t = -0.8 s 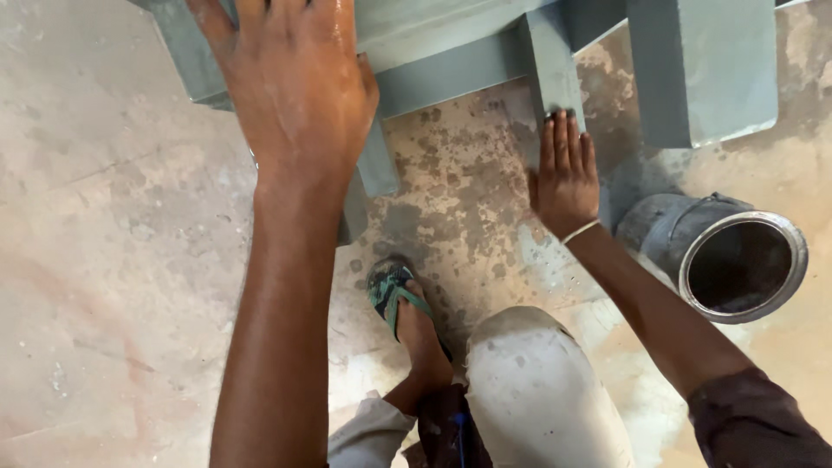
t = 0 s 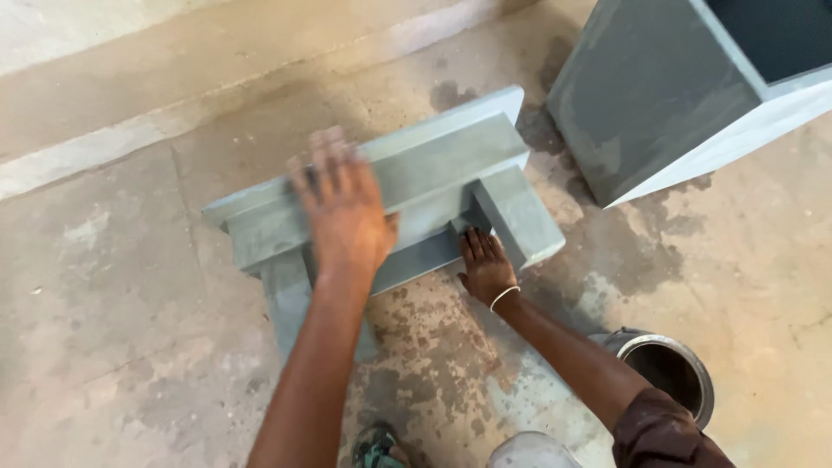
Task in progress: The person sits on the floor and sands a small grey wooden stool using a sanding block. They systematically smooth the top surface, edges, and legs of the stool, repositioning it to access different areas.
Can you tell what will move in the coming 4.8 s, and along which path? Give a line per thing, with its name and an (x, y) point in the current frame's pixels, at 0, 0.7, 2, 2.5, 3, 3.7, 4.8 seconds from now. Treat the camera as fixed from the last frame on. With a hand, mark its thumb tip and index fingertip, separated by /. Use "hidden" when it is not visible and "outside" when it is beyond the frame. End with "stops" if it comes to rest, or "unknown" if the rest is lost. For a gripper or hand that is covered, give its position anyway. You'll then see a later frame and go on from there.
small piece of sandpaper: (473, 230) hidden (466, 206) (461, 211) (468, 236) (467, 232) hidden
left hand: (390, 223)/(360, 140) (396, 201)/(394, 105) (397, 199)/(388, 101) stops
right hand: (460, 282)/(468, 241) (450, 276)/(465, 225) (467, 241)/(462, 220) (468, 242)/(459, 218) (467, 248)/(456, 224) (467, 249)/(456, 224) (470, 243)/(464, 217)

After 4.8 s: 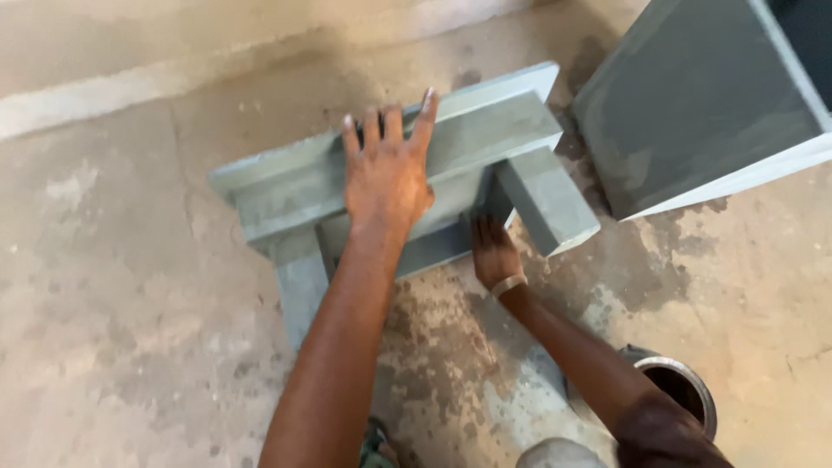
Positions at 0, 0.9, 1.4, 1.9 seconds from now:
right hand: (481, 251)/(478, 224) (477, 288)/(484, 250) (473, 314)/(491, 260) (472, 320)/(493, 262)

